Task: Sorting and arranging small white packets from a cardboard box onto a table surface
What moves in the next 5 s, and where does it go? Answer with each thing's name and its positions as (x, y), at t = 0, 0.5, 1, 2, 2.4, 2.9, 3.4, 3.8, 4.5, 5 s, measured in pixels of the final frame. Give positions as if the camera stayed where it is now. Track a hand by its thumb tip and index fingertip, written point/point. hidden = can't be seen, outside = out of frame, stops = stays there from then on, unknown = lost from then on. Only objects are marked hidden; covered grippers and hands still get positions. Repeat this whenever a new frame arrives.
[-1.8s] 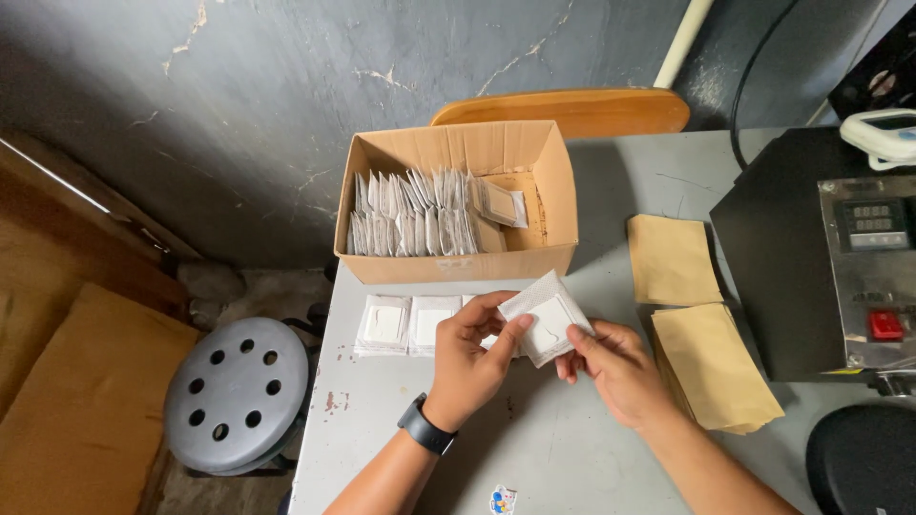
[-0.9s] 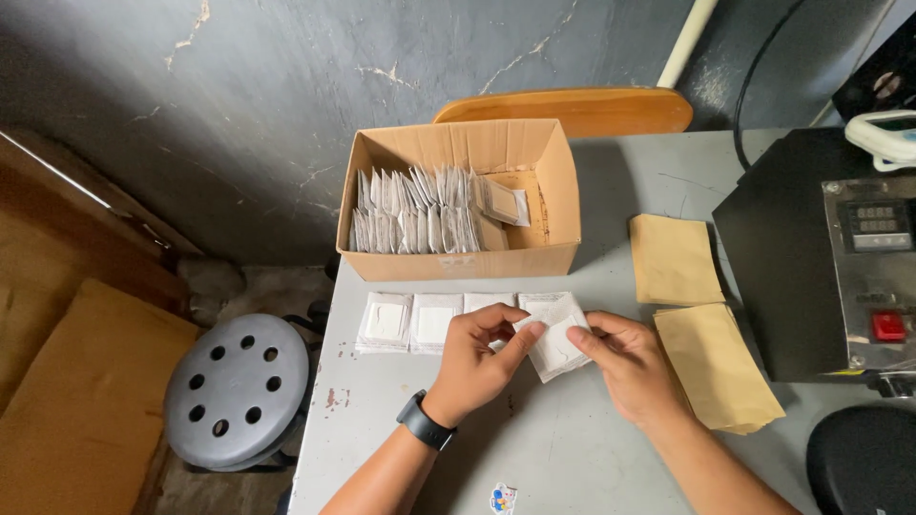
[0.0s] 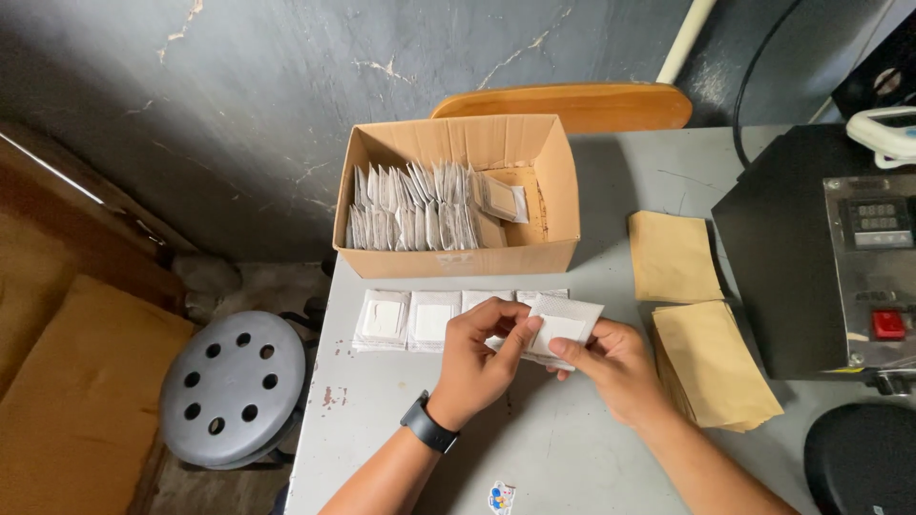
small stack of white packets: (561, 330) (571, 320) (572, 314) (579, 312) (573, 312) (551, 327) (547, 341) (563, 329) (592, 340) (568, 335)
left hand: (534, 320)/(533, 325) (540, 325)/(529, 340) (538, 322)/(524, 342) (543, 332)/(538, 344) (542, 341)/(532, 350) (515, 316)/(517, 322) (530, 325)/(529, 330) (543, 332)/(535, 342) (583, 382)/(544, 393) (555, 361)/(523, 375)
right hand: (555, 345)/(549, 329) (564, 334)/(560, 330) (564, 333)/(557, 330) (570, 331)/(564, 326) (584, 323)/(577, 324) (553, 349)/(555, 360) (547, 361)/(543, 364) (566, 345)/(552, 339) (598, 332)/(583, 333) (593, 321)/(599, 350)

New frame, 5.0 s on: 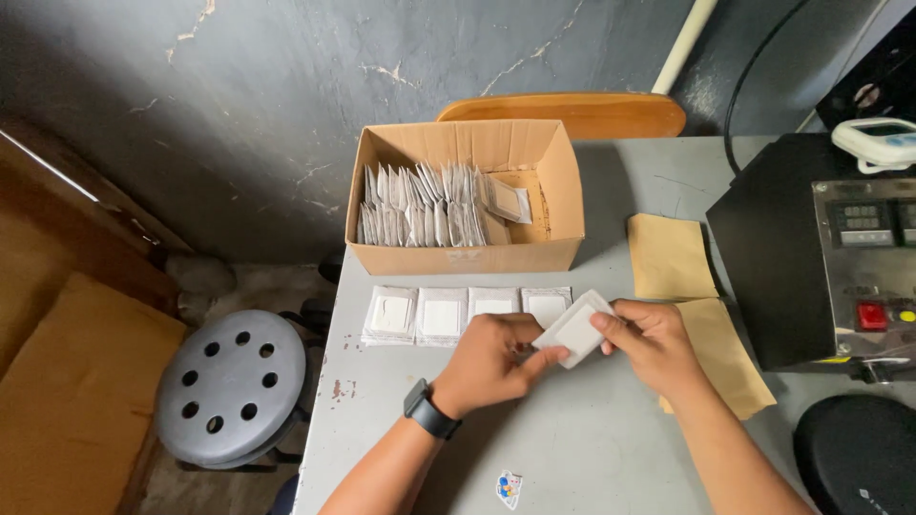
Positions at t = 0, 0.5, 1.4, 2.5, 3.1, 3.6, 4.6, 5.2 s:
small stack of white packets: (577, 329) (556, 293) (542, 314) (544, 313) (546, 312) (547, 310) (547, 320) (547, 320)
left hand: (567, 352)/(536, 366) (453, 261)/(450, 268) (410, 302)/(371, 290) (493, 345)/(485, 292) (495, 353)/(497, 284) (412, 243)/(395, 224) (388, 243)/(358, 226) (391, 249)/(359, 224)
right hand: (600, 316)/(605, 344) (594, 306)/(570, 291) (543, 343)/(553, 314) (547, 349)/(553, 308) (553, 346)/(553, 311) (552, 345)/(558, 305) (488, 218)/(509, 217) (507, 219)/(506, 221)

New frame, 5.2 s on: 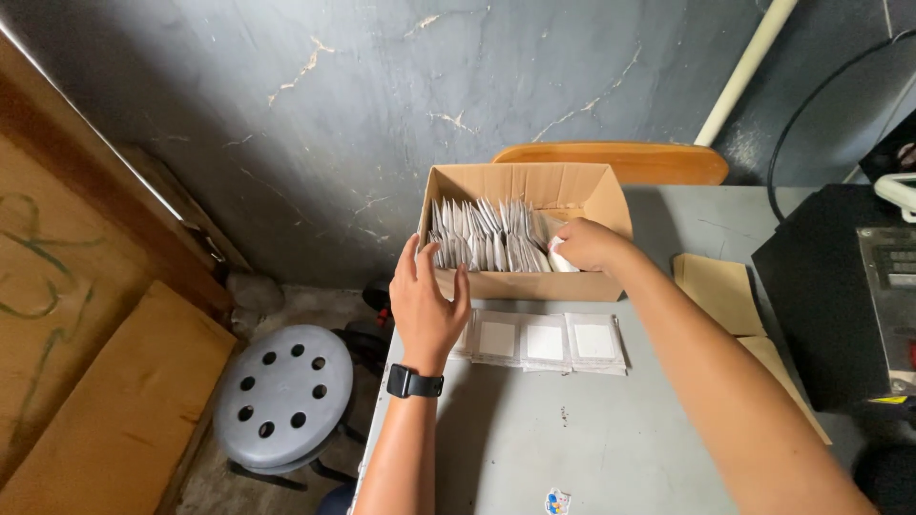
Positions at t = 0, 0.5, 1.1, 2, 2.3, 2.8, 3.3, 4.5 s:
small stack of white packets: (561, 255) (560, 283) (561, 292) (562, 282) (554, 285) (556, 276) (550, 287) (543, 278)
left hand: (460, 268)/(435, 244) (538, 295)/(531, 280) (529, 289)/(533, 286) (533, 294)/(534, 299) (525, 291)/(526, 296) (544, 303)/(548, 306) (509, 283)/(522, 292) (516, 294)/(522, 303)
right hand: (558, 251)/(556, 253) (565, 256)/(547, 249) (570, 268)/(565, 283) (578, 253)/(571, 265) (553, 280)/(561, 280) (553, 266)/(564, 276) (558, 278)/(565, 287) (545, 262)/(543, 280)

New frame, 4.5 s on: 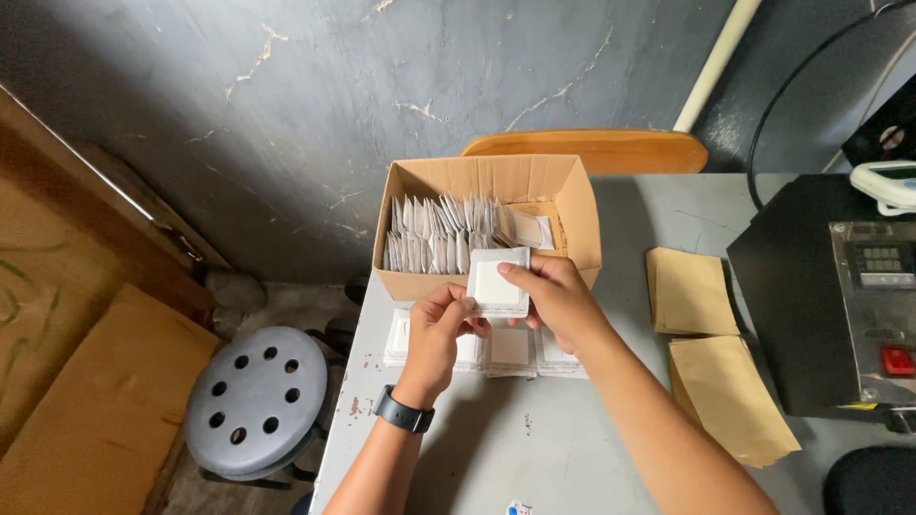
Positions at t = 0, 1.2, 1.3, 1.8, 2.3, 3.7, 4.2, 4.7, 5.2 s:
small stack of white packets: (499, 282) (479, 291) (475, 296) (486, 305) (472, 289) (500, 298) stops
left hand: (473, 299)/(479, 308) (449, 299)/(460, 300) (445, 299)/(457, 301) (459, 311)/(459, 321) (466, 285)/(479, 301) (505, 304)/(501, 314) stops
right hand: (499, 266)/(498, 285) (495, 271)/(494, 291) (491, 277)/(491, 297) (500, 259)/(491, 292) (514, 258)/(506, 232) (480, 277)/(480, 269) (483, 266)/(482, 279) (479, 258)/(481, 281) (473, 260)/(497, 272)

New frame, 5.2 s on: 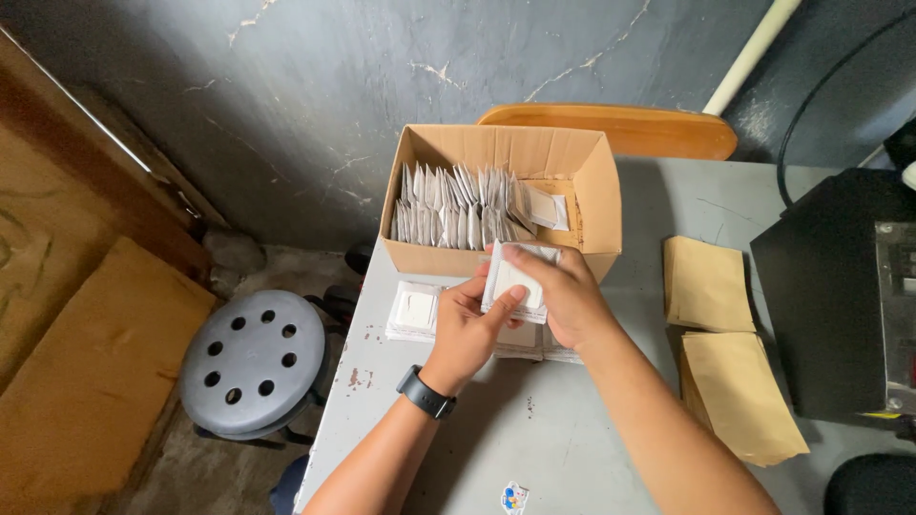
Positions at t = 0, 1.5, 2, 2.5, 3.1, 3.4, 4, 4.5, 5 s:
small stack of white packets: (520, 282) (512, 275) (509, 274) (511, 274) (514, 278) (513, 276) (487, 260) (495, 247) (494, 248)
left hand: (522, 289)/(518, 293) (517, 283)/(514, 289) (514, 283)/(513, 292) (520, 280)/(516, 291) (522, 285)/(519, 295) (518, 282)/(514, 294) (464, 254)/(467, 257) (480, 262)/(481, 262) (475, 263)/(478, 264)
right hand: (491, 237)/(513, 251) (508, 247)/(499, 256) (519, 227)/(517, 249) (493, 268)/(496, 291) (509, 243)/(504, 260) (506, 250)/(495, 262) (503, 259)/(503, 258) (526, 238)/(527, 247) (523, 237)/(517, 237)

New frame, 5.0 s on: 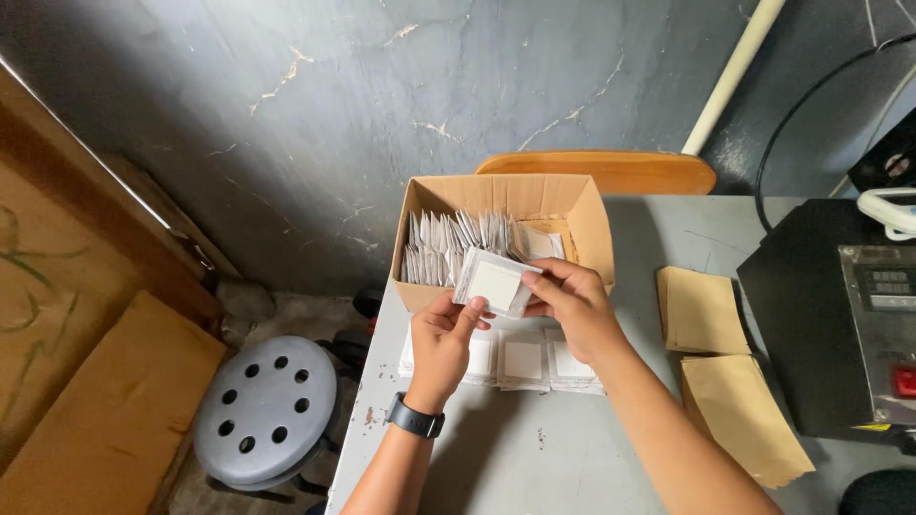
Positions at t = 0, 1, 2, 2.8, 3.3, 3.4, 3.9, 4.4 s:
small stack of white packets: (495, 283) (511, 300) (520, 285) (512, 289) (510, 290) (511, 291) (516, 292) (519, 295)
left hand: (479, 299)/(482, 299) (489, 303)/(486, 308) (507, 313)/(507, 311) (505, 317)/(507, 316) (513, 322)/(515, 317) (514, 322)/(514, 318) (505, 314)/(506, 332) (505, 314)/(506, 330)
right hand: (521, 272)/(516, 272) (532, 303)/(534, 309) (521, 282)/(519, 281) (520, 299)/(513, 290) (519, 300)/(509, 289) (518, 300)/(507, 289) (534, 271)/(528, 289) (534, 265)/(546, 296)

